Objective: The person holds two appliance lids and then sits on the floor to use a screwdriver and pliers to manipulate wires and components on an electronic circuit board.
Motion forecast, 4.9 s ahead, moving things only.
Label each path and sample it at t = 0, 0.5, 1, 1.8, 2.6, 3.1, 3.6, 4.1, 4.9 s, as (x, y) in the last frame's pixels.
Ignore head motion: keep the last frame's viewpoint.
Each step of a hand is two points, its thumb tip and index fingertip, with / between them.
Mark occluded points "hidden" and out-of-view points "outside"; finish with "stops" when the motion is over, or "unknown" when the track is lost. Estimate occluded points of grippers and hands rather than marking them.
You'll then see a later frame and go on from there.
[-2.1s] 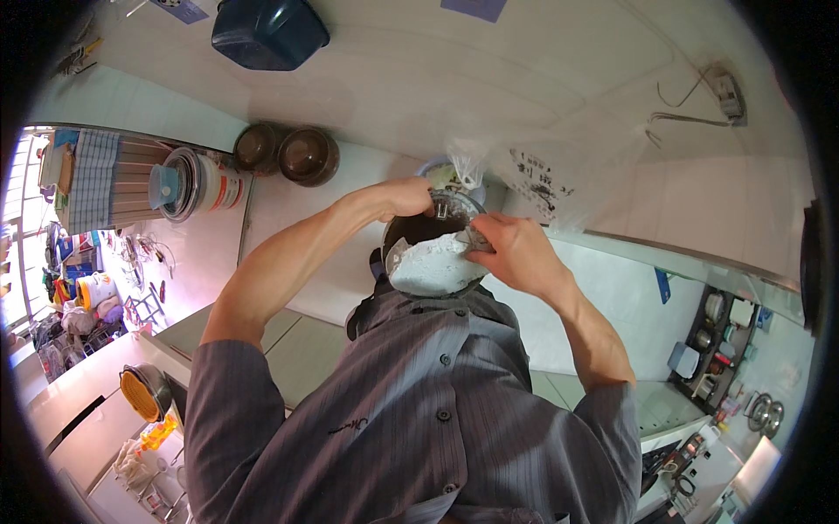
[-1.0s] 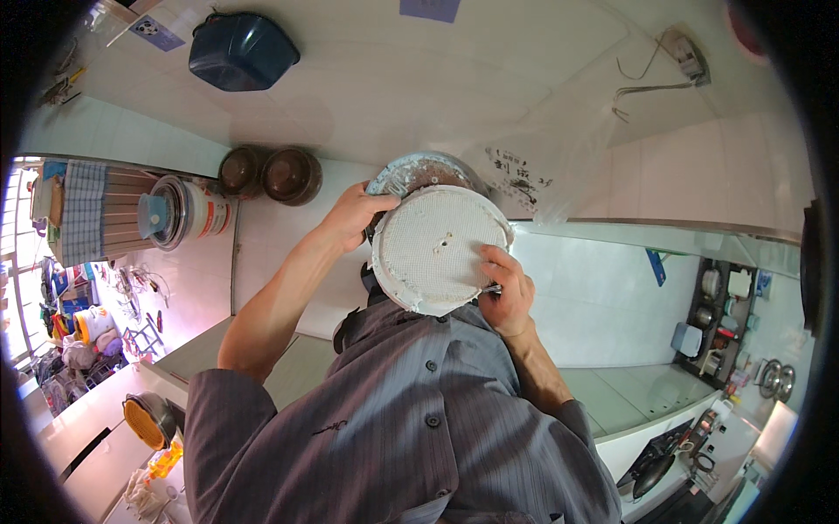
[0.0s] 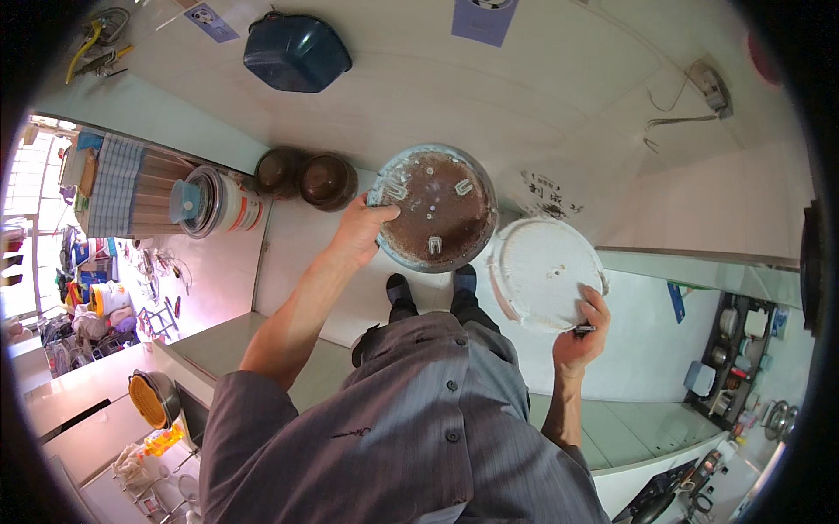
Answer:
rusty round metal lid: (433, 208) (396, 233) (397, 247) (420, 249) (334, 204) (336, 203) (367, 191) (367, 187) (369, 165)
white round insulation disc: (548, 274) (526, 263) (500, 256) (529, 260) (497, 266) (496, 263) (543, 258) (551, 250) (555, 241)
metal utility knife: (583, 329) (552, 295) (532, 281) (527, 285) (532, 334) (532, 339) (577, 337) (589, 326) (588, 328)
left hand: (396, 206)/(398, 192) (361, 219)/(363, 216) (357, 237)/(359, 231) (371, 232)/(371, 204) (285, 207)/(281, 185) (286, 206)/(283, 181) (306, 193)/(301, 167) (307, 191)/(296, 163) (310, 169)/(301, 142)
right hand: (575, 309)/(578, 307) (544, 292)/(552, 281) (523, 279)/(530, 268) (518, 283)/(529, 272) (528, 303)/(537, 308) (526, 302)/(537, 311) (565, 303)/(579, 309) (577, 300)/(590, 300) (569, 286)/(598, 295)

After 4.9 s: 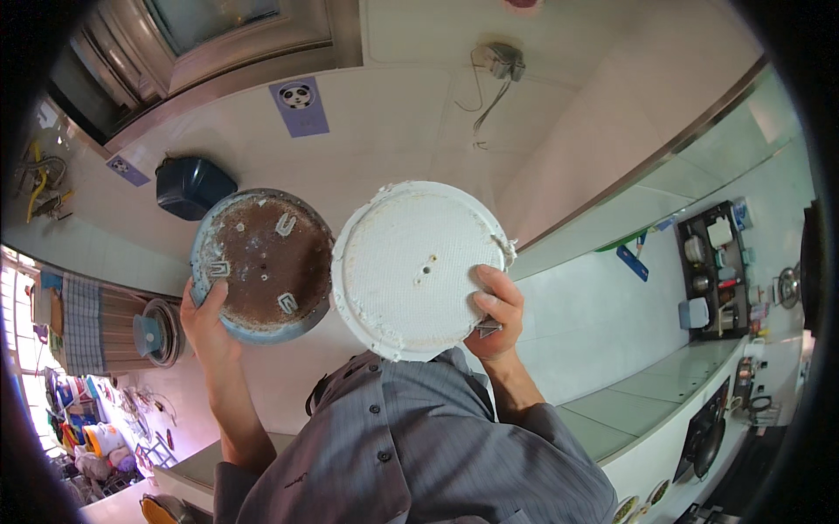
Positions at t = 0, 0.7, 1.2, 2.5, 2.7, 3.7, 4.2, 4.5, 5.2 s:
rusty round metal lid: (264, 266) (259, 264) (265, 264) (281, 267) (281, 270) (299, 314) (318, 334) (324, 343) (332, 355)
white round insulation disc: (421, 270) (412, 279) (412, 283) (407, 261) (414, 234) (393, 237) (361, 273) (366, 277) (357, 289)
metal utility knife: (488, 327) (489, 348) (489, 351) (496, 292) (467, 291) (445, 279) (426, 305) (428, 308) (446, 277)
left hand: (222, 281)/(211, 262) (220, 279)/(211, 260) (225, 279)/(214, 259) (238, 276)/(227, 252) (238, 277)/(221, 251) (260, 302)/(266, 275) (291, 298)/(300, 276) (300, 290)/(307, 279) (304, 298)/(309, 289)
right hand: (455, 301)/(479, 296) (450, 318)/(478, 313) (449, 324)/(478, 319) (456, 279)/(473, 268) (449, 265)/(468, 256) (425, 255)/(429, 254) (400, 280)/(401, 278) (404, 286)/(403, 280) (415, 252)/(414, 257)

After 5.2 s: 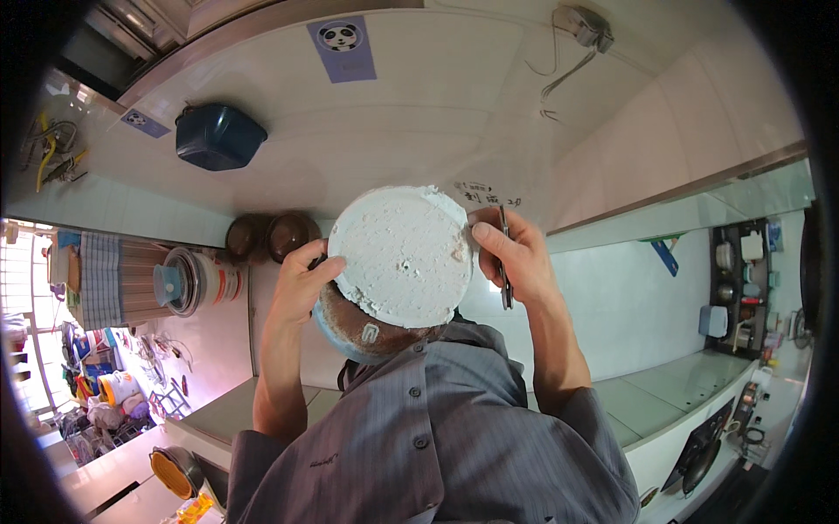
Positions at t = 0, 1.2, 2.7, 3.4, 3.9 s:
rusty round metal lid: (367, 327) (363, 324) (349, 302) (364, 292) (373, 253)
white round insulation disc: (401, 257) (395, 270) (475, 285) (422, 245) (422, 245)
metal utility knife: (505, 258) (498, 258) (514, 286) (464, 266) (442, 262)
left hand: (341, 263)/(347, 253) (341, 264)/(348, 242) (318, 308)/(316, 297) (334, 304)/(332, 293) (335, 260)/(336, 235)
right hand: (476, 227)/(470, 231) (478, 228)/(467, 239) (504, 268)/(505, 276) (439, 247)/(446, 255) (416, 248)/(417, 248)

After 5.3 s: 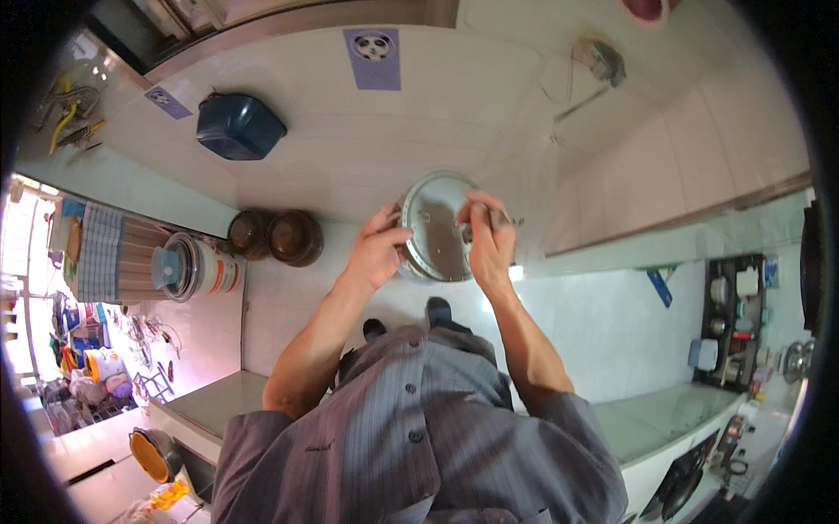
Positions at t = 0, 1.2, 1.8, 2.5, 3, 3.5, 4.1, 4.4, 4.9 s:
rusty round metal lid: (440, 227) (433, 226) (418, 228) (379, 217) (326, 267) (294, 293) (217, 344) (191, 341) (141, 327)
metal utility knife: (493, 223) (500, 252) (496, 248) (447, 230) (390, 252) (342, 271) (245, 320) (206, 311) (148, 297)
left hand: (406, 227)/(408, 200) (373, 246)/(378, 203) (356, 248)/(358, 209) (323, 246)/(326, 240) (319, 299)/(311, 281) (287, 318)/(282, 304) (220, 367)/(215, 357) (186, 380)/(198, 372) (149, 364)/(153, 363)
right hand: (484, 210)/(476, 195) (483, 237)/(480, 236) (474, 240)/(470, 224) (433, 249)/(429, 227) (401, 273)/(376, 257) (319, 280)/(320, 273) (227, 324)/(226, 321) (196, 317)/(198, 316) (141, 307)/(144, 305)

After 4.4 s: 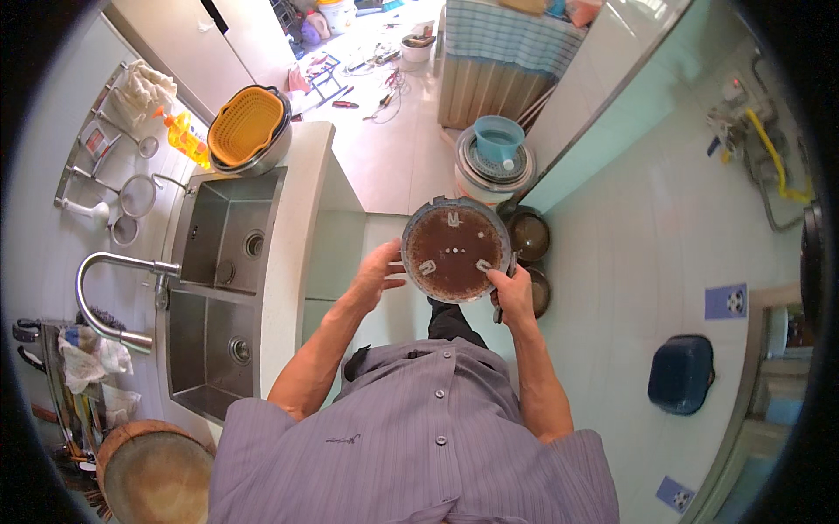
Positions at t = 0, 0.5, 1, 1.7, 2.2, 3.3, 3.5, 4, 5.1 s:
rusty round metal lid: (455, 250) (451, 118) (417, 81) (371, 23) (317, 22) (295, 5) (296, 3) outside outside
metal utility knife: (502, 291) (497, 161) (462, 112) (409, 43) (406, 49) (411, 54) (404, 35) (398, 12) (349, 17)
left hand: (399, 241)/(406, 247) (394, 140)/(393, 142) (335, 78)/(356, 93) (351, 50)/(349, 65) (304, 56)/(304, 58) (287, 27)/(288, 29) (287, 25)/(288, 27) outside (319, 1)/(321, 6)
right hand: (491, 271)/(493, 273) (480, 142)/(483, 147) (447, 98)/(451, 101) (397, 43)/(399, 45) (391, 46)/(394, 53) (404, 56)/(408, 58) (398, 37)/(403, 38) (392, 14)/(395, 15) (344, 15)/(348, 20)

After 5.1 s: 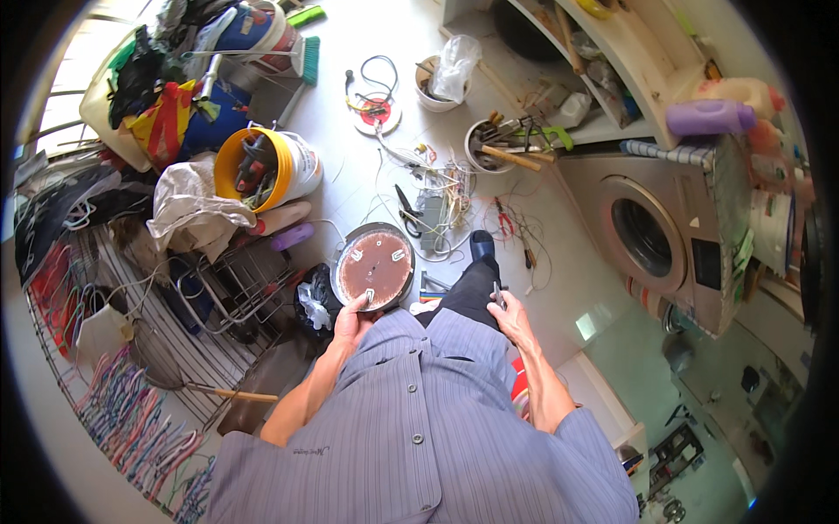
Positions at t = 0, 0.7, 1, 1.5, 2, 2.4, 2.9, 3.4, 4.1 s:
rusty round metal lid: (374, 267) (375, 216) (365, 198) (360, 180) stops
metal utility knife: (498, 299) (509, 234) (446, 283) (459, 266) (476, 243) (478, 195) (487, 193) (515, 233) (568, 270)
pink towel: (425, 308) (425, 308) (425, 308) (425, 308) (439, 287) (444, 245) (448, 225) (452, 234) (475, 284)
striped folding stool: (430, 292) (430, 292) (430, 292) (442, 296) (449, 264) (449, 264) hidden hidden hidden
left hand: (364, 295)/(368, 287) (360, 243)/(360, 239) (356, 213)/(357, 215) (360, 194)/(358, 197) (441, 257)/(450, 265) (448, 231)/(457, 236) (450, 211)/(460, 213) (450, 209)/(466, 204) (413, 235)/(417, 229)
right hand: (491, 304)/(495, 298) (496, 242)/(499, 240) (443, 286)/(447, 281) (440, 311)/(439, 308) (467, 258)/(464, 257) (469, 197)/(465, 199) (475, 194)/(469, 194) (497, 231)/(497, 223) (559, 259)/(554, 259)

